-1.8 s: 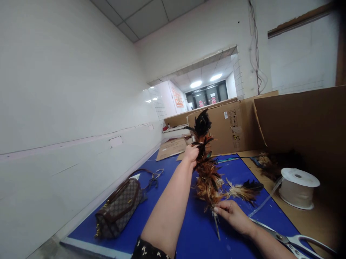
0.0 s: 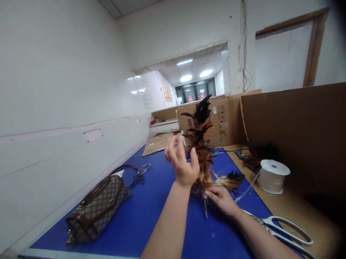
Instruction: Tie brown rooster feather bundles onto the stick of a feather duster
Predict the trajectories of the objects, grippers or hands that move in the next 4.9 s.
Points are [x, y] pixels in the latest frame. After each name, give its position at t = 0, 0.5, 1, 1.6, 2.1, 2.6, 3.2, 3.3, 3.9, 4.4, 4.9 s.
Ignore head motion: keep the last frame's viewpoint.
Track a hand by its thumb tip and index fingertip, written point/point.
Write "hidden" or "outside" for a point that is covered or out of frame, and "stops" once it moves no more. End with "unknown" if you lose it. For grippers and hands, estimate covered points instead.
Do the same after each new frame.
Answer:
rooster feather duster on a stick: [202, 151] [205, 149] [206, 153] [201, 153] [199, 151] [198, 150] [197, 150] [195, 149] [196, 149] [193, 148] [197, 146]
left hand: [194, 152]/[183, 138] [199, 187]/[199, 184] [198, 182]/[194, 176] [186, 157]/[190, 145] [186, 146]/[191, 137] [185, 147]/[190, 138] [185, 151]/[189, 137] [184, 153]/[186, 139] [186, 182]/[187, 179] [196, 153]/[196, 149] unknown

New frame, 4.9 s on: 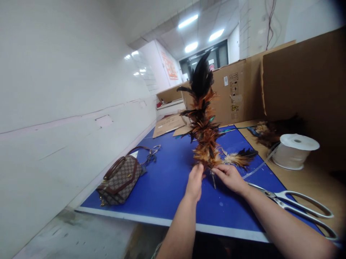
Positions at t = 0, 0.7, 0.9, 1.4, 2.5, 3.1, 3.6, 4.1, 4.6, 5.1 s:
rooster feather duster on a stick: [204, 125] [182, 131] [164, 146] [176, 141] [160, 158] [171, 152] [184, 140] [192, 132] [190, 128] [178, 142]
thin translucent white ribbon: [253, 171] [253, 171] [248, 162] [247, 167] [246, 169] [249, 170] [247, 172] [212, 181] [215, 179] [216, 170]
small brown feather bundle: hidden hidden hidden hidden hidden hidden [193, 161] [170, 163] [168, 168] [168, 168]
right hand: [212, 169]/[215, 177] [212, 169]/[210, 161] [215, 167]/[216, 155] [218, 164]/[217, 166] [219, 165]/[221, 170] [220, 166]/[218, 154] [219, 166]/[219, 169] [221, 163]/[220, 166] [220, 164]/[219, 167] [219, 164]/[215, 166]

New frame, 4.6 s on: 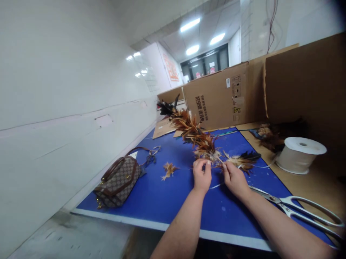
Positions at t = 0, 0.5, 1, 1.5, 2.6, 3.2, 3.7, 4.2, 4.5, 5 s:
rooster feather duster on a stick: [192, 132] [180, 146] [195, 143] [175, 142] [180, 149] [197, 134] [184, 143] [209, 127] [221, 124] [216, 129]
thin translucent white ribbon: [217, 186] [219, 177] [216, 173] [209, 187] [217, 174] [223, 169] [219, 179] [223, 172] [224, 176] [221, 173]
left hand: [211, 166]/[211, 167] [209, 160]/[211, 159] [206, 162]/[208, 164] [193, 157]/[196, 158] [209, 170]/[210, 164] [210, 167]/[209, 163] [206, 164]/[208, 168] [217, 171]/[217, 173] stops
right hand: [223, 170]/[222, 173] [223, 170]/[218, 172] [217, 174]/[213, 178] [209, 191]/[212, 198] [217, 176]/[218, 179] [222, 171]/[220, 172] [222, 170]/[220, 169] [221, 171]/[223, 167] [224, 169]/[224, 171] [222, 170]/[223, 172]

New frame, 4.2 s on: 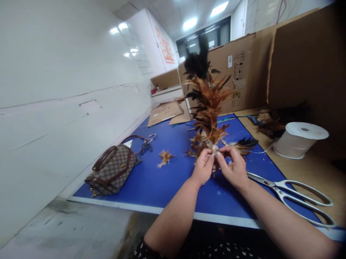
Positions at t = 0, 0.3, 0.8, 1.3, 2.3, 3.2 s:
rooster feather duster on a stick: [208, 108] [221, 105] [215, 110] [217, 108] [225, 113] [214, 106]
right hand: [218, 155]/[220, 151] [222, 152]/[222, 154] [219, 153]/[220, 155] [221, 152]/[220, 152] [222, 153]/[223, 155] [220, 160]/[221, 160]

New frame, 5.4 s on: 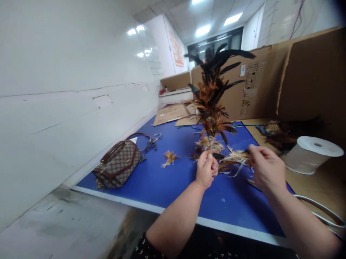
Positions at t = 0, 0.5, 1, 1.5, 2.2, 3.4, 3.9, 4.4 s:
rooster feather duster on a stick: [211, 106] [219, 106] [209, 113] [228, 111] [216, 118] [235, 114] [222, 117] [229, 111]
thin translucent white ribbon: hidden [230, 172] [222, 149] [255, 166] [251, 164] [266, 162] [266, 162] [256, 165]
left hand: [212, 154]/[215, 154] [215, 157]/[217, 159] [215, 153]/[216, 155] [222, 158]/[220, 162] [220, 157]/[220, 162] [222, 163]/[222, 166] [222, 159]/[222, 163] [223, 159]/[223, 164]

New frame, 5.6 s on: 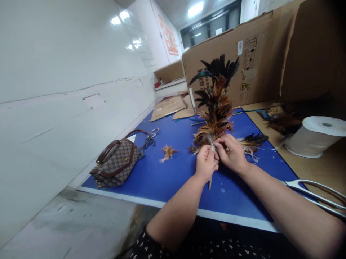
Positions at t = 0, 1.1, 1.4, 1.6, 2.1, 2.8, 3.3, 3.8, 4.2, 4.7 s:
rooster feather duster on a stick: [217, 111] [215, 109] [219, 109] [225, 108] [231, 103] [219, 110] [226, 103] [208, 105] [208, 105] [203, 110]
thin translucent white ribbon: [250, 153] [250, 153] [258, 150] [259, 149] [260, 149] [260, 149] [259, 149] [248, 152] stops
right hand: [217, 144]/[217, 146] [217, 144]/[217, 143] [218, 145]/[217, 144] [219, 145]/[218, 145] [221, 146]/[224, 147] [221, 147]/[223, 147] [220, 145]/[221, 145] [211, 152]/[212, 151] [214, 151]/[216, 157] [216, 149]/[222, 157]

